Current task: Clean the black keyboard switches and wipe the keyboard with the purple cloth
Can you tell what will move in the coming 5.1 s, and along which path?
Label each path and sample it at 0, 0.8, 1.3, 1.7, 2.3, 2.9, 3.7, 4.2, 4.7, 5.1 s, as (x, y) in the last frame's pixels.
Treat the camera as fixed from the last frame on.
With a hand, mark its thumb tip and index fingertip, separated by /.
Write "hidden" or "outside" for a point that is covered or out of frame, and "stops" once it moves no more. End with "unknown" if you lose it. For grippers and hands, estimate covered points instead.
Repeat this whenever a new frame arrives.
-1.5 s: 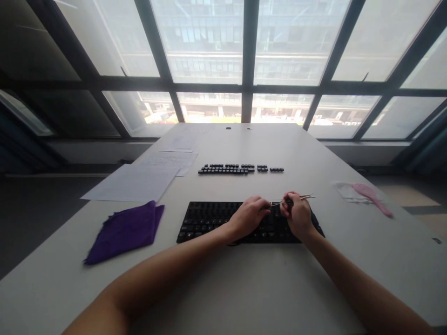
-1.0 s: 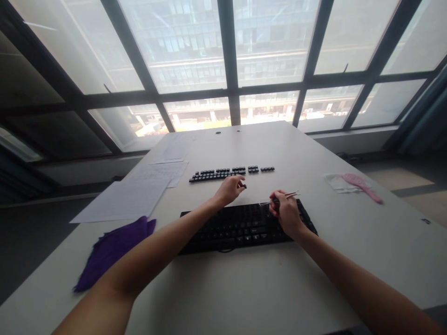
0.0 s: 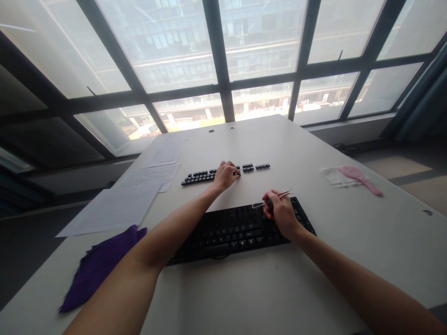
wire keycap puller: (270, 201) (270, 200) (278, 192) (286, 185) (268, 201) (263, 208) (268, 204) (272, 196) stops
black keycap: hidden hidden hidden hidden hidden hidden hidden (256, 210) (250, 192) (247, 183)
left hand: (239, 175)/(239, 175) (239, 174)/(240, 174) (237, 176)/(239, 175) (240, 176)/(240, 175) (258, 209)/(262, 211) (260, 215)/(263, 214) (267, 221)/(266, 216) (264, 215)/(263, 203) (263, 214)/(267, 210) (248, 182)/(248, 182)
right hand: (266, 192)/(265, 200) (267, 192)/(266, 197) (272, 187)/(273, 191) (275, 184)/(276, 184) (260, 202)/(262, 207) (258, 213)/(264, 217) (260, 206)/(265, 214) (264, 193)/(267, 203) (267, 188)/(267, 198) (266, 188)/(264, 199)

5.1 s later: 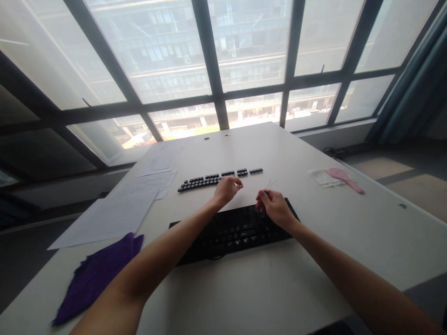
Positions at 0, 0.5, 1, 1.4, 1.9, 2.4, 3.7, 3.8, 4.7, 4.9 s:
wire keycap puller: (265, 195) (269, 189) (272, 187) (272, 187) (266, 190) (259, 200) (277, 195) stops
black keycap: (241, 186) (240, 177) stops
black keycap: hidden hidden hidden hidden hidden hidden (264, 203) (264, 203) (241, 180) (234, 176)
left hand: (242, 186)/(242, 186) (241, 178)/(241, 179) (240, 178)/(238, 175) (240, 178)/(239, 175) (248, 185)/(251, 182) (254, 206)/(258, 207) (266, 217)/(272, 211) (269, 218)/(272, 214) (245, 180)/(245, 181) (234, 174)/(236, 173)
right hand: (258, 190)/(257, 200) (263, 184)/(261, 195) (268, 180)/(264, 192) (267, 180)/(264, 192) (261, 189)/(262, 200) (255, 203)/(260, 212) (269, 194)/(270, 202) (270, 192)/(270, 201) stops

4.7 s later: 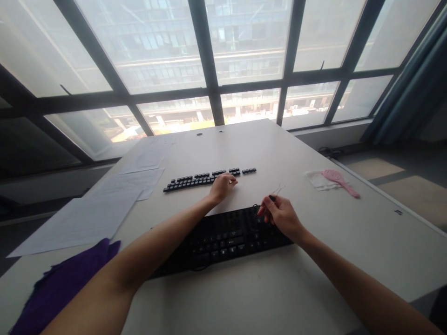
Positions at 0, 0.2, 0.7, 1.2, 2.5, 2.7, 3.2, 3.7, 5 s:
black keycap: (233, 181) (225, 177) (212, 194) (220, 190) (236, 177) stops
left hand: (237, 181)/(238, 182) (225, 174)/(228, 173) (213, 196)/(214, 194) (221, 191)/(220, 189) (239, 179)/(240, 178) (238, 177)/(239, 177) (237, 177)/(237, 176) (253, 206)/(259, 206) (261, 219)/(263, 215)

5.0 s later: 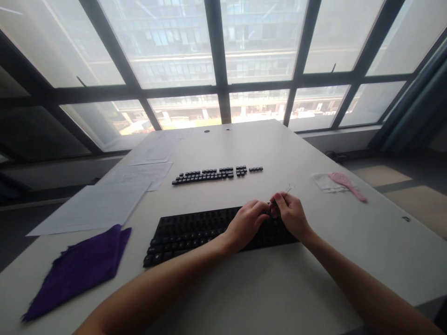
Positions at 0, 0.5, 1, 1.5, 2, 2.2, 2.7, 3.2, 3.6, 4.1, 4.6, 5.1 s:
wire keycap puller: (279, 197) (281, 196) (280, 197) (278, 196) (279, 196) (281, 194) (286, 195) (279, 195) (274, 205) (286, 198) (288, 196) (293, 193)
black keycap: (270, 204) (270, 204) (255, 193) (250, 179) (247, 174) stops
black keycap: hidden hidden hidden hidden hidden hidden hidden hidden hidden (274, 208) (276, 206) (251, 181)
left hand: (268, 216)/(270, 212) (269, 216)/(275, 213) (257, 197)/(258, 192) (252, 180)/(251, 180) (249, 174)/(248, 174) (248, 174)/(247, 173) (249, 173)/(248, 170) (268, 206)/(272, 211) (271, 216)/(272, 216) (278, 217)/(279, 213) (277, 212)/(280, 209) (251, 184)/(252, 183)
right hand: (275, 193)/(272, 203) (275, 192)/(272, 203) (275, 194)/(270, 204) (274, 193)/(269, 205) (276, 192)/(270, 204) (277, 190)/(270, 204) (286, 184)/(280, 195) (273, 200)/(275, 207) (271, 211)/(273, 216) (280, 198)/(280, 206) (285, 192)/(284, 202) (289, 189)/(285, 200)

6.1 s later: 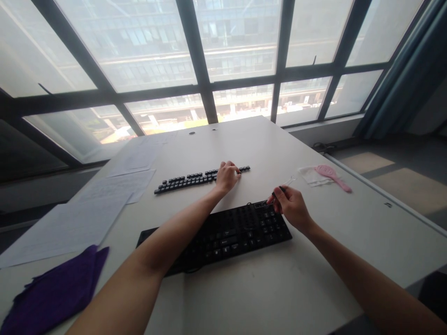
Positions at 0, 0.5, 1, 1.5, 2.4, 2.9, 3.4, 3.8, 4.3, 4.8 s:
black keycap: hidden hidden hidden hidden hidden hidden (267, 206) (266, 206) (252, 197) (243, 180)
left hand: (240, 174)/(240, 174) (240, 174)/(240, 170) (260, 207)/(265, 206) (258, 210)/(267, 209) (273, 223)/(268, 214) (270, 219)/(270, 214) (269, 213)/(271, 210) (267, 212)/(273, 207) (253, 199)/(257, 190) (244, 183)/(246, 179)
right hand: (274, 187)/(273, 200) (275, 187)/(274, 199) (265, 202)/(266, 207) (267, 200)/(269, 208) (267, 205)/(269, 210) (267, 205)/(269, 210) (269, 199)/(271, 204) (269, 193)/(271, 199) (274, 188)/(274, 194) (272, 189)/(272, 197)

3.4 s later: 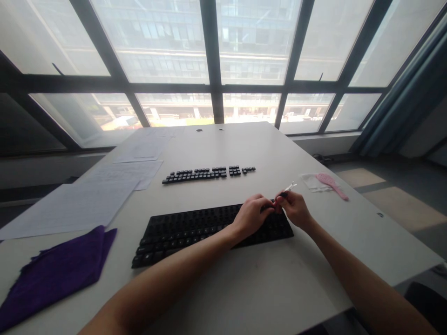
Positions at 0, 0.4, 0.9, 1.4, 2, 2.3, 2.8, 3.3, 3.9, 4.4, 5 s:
black keycap: (273, 204) (272, 204) (260, 194) (249, 179) (248, 171) stops
left hand: (274, 210)/(275, 208) (272, 209)/(278, 205) (261, 195)/(264, 188) (249, 182)/(252, 178) (249, 173)/(250, 172) (248, 173)/(249, 170) (248, 172)/(248, 171) (262, 193)/(267, 192) (282, 216)/(276, 214) (281, 210)/(278, 207) (278, 208)/(284, 204)
right hand: (276, 196)/(276, 202) (277, 191)/(277, 198) (282, 187)/(280, 194) (279, 188)/(277, 196) (278, 188)/(276, 196) (278, 188)/(277, 196) (278, 188)/(277, 196) (276, 196)/(278, 204) (277, 206)/(277, 211) (279, 199)/(281, 204) (279, 191)/(280, 197)

